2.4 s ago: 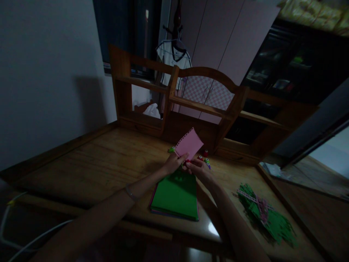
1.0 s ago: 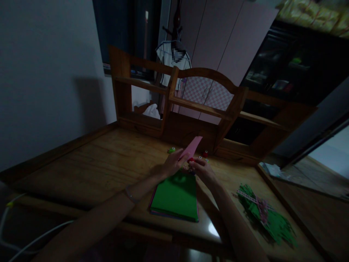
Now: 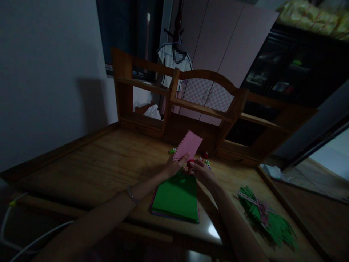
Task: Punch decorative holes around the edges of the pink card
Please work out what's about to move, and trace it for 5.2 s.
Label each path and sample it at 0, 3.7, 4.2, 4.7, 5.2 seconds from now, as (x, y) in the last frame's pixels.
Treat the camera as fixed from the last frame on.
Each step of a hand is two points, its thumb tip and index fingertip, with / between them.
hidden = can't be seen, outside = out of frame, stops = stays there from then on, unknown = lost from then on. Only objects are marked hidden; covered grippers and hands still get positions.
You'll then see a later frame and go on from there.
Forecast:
pink card: (188, 146) hidden (183, 143) (180, 144) (178, 146)
red craft punch: (191, 163) (197, 158) stops
right hand: (192, 164)/(192, 162) (201, 157)/(199, 156) (202, 156)/(200, 156) (202, 156)/(197, 157) (203, 156)/(197, 157)

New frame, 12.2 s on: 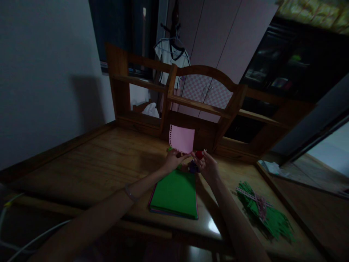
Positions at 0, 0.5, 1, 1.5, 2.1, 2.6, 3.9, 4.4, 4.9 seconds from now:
pink card: (182, 139) (185, 144) (183, 146) (182, 146) stops
red craft punch: (199, 155) (202, 155) (199, 161) (198, 162) hidden hidden (203, 160) stops
right hand: (203, 153)/(200, 153) (205, 153)/(201, 149) (194, 159)/(192, 156) (192, 161)/(191, 160) (198, 156)/(194, 157) (196, 157)/(194, 158) stops

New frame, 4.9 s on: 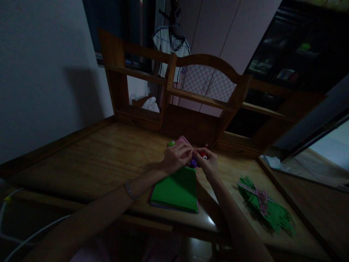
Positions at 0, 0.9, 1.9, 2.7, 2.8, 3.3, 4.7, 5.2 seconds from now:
left hand: (192, 153)/(194, 151) (181, 140)/(181, 143) (189, 148)/(189, 150) (190, 154)/(191, 155) (190, 154)/(191, 155) (191, 155)/(191, 155) (180, 140)/(187, 156) (186, 142)/(188, 144)
right hand: (195, 152)/(194, 152) (199, 150)/(198, 150) (195, 155)/(193, 152) (194, 155)/(192, 155) (194, 155)/(193, 155) (194, 154)/(193, 154) (201, 150)/(198, 150) (196, 152)/(199, 143)

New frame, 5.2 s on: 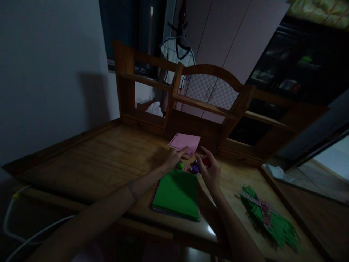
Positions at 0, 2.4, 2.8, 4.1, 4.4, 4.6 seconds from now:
pink card: (185, 143) hidden (183, 145) (181, 135) (179, 133) (180, 136)
red craft punch: (206, 161) hidden hidden (215, 158) (220, 148) hidden
right hand: (199, 158)/(202, 149) (210, 154)/(205, 157) (214, 154)/(207, 157) (221, 153)/(213, 156) (230, 142)/(218, 146) unknown

